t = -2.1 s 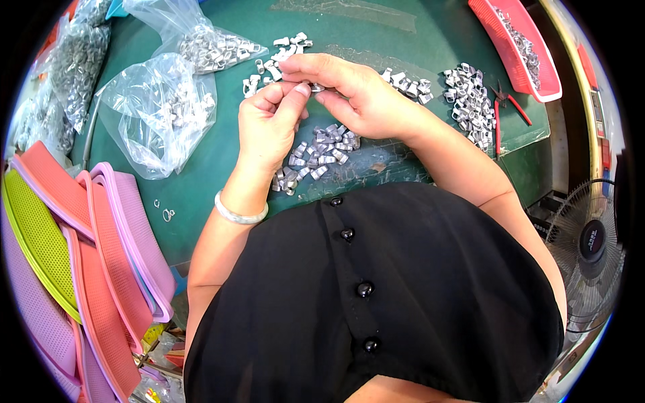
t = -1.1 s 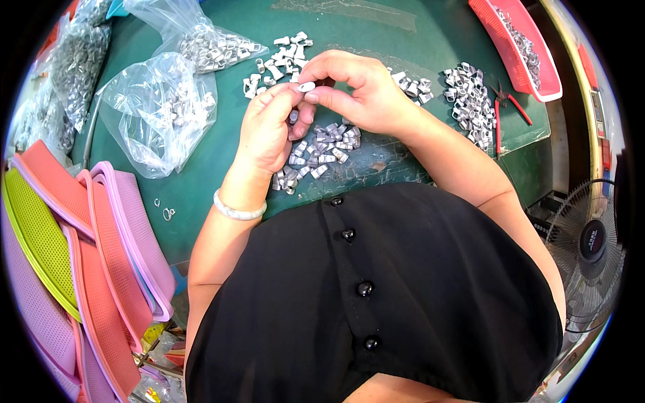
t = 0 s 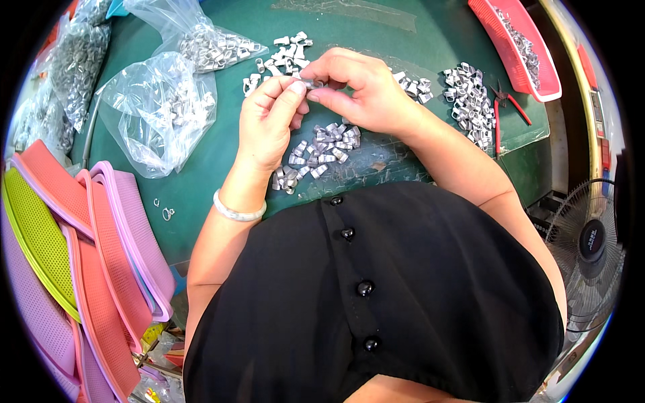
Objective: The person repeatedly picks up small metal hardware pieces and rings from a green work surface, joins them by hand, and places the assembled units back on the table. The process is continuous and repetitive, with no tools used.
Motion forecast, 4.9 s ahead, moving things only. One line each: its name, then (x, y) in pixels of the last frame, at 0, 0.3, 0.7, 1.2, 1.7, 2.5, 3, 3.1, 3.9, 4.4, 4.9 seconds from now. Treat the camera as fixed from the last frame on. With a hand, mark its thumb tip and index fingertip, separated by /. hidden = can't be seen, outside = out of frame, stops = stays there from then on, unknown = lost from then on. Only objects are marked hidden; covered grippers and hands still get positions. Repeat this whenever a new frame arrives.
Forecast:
left hand: (294, 83)/(306, 89) (297, 84)/(306, 90) (296, 85)/(307, 91) (304, 91)/(308, 78) (305, 91)/(306, 73) (304, 90)/(299, 80) (307, 92)/(301, 81) (308, 91)/(300, 82) (316, 97)/(311, 87) stops
right hand: (317, 91)/(306, 74) (317, 93)/(303, 65) (318, 92)/(304, 64) (320, 86)/(307, 59) (324, 83)/(311, 59) (323, 80)/(311, 56) (322, 77)/(312, 58) (324, 76)/(312, 56) (327, 73)/(314, 61) (324, 77)/(313, 67) (326, 76)/(311, 65)

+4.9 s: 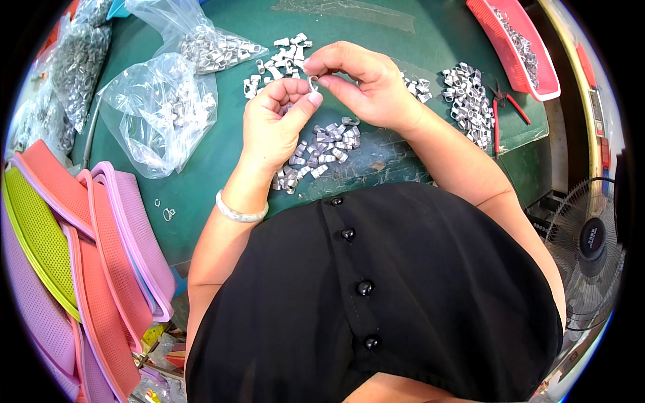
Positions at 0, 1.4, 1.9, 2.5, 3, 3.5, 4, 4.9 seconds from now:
small silver metal hook piece: hidden (307, 64) (303, 82) (302, 81) hidden hidden hidden hidden
small silver metal hook piece: hidden hidden hidden hidden (307, 47) (308, 46) (299, 71) (297, 80)
left hand: (316, 96)/(312, 90) (280, 78)/(284, 77) (290, 83)/(297, 80) stops
right hand: (326, 77)/(310, 66) (315, 67)/(314, 55) (313, 85)/(296, 48) (314, 83)/(296, 44) (343, 67)/(330, 61) (317, 51)/(317, 36) (310, 72)/(299, 62) (308, 82)/(284, 57)

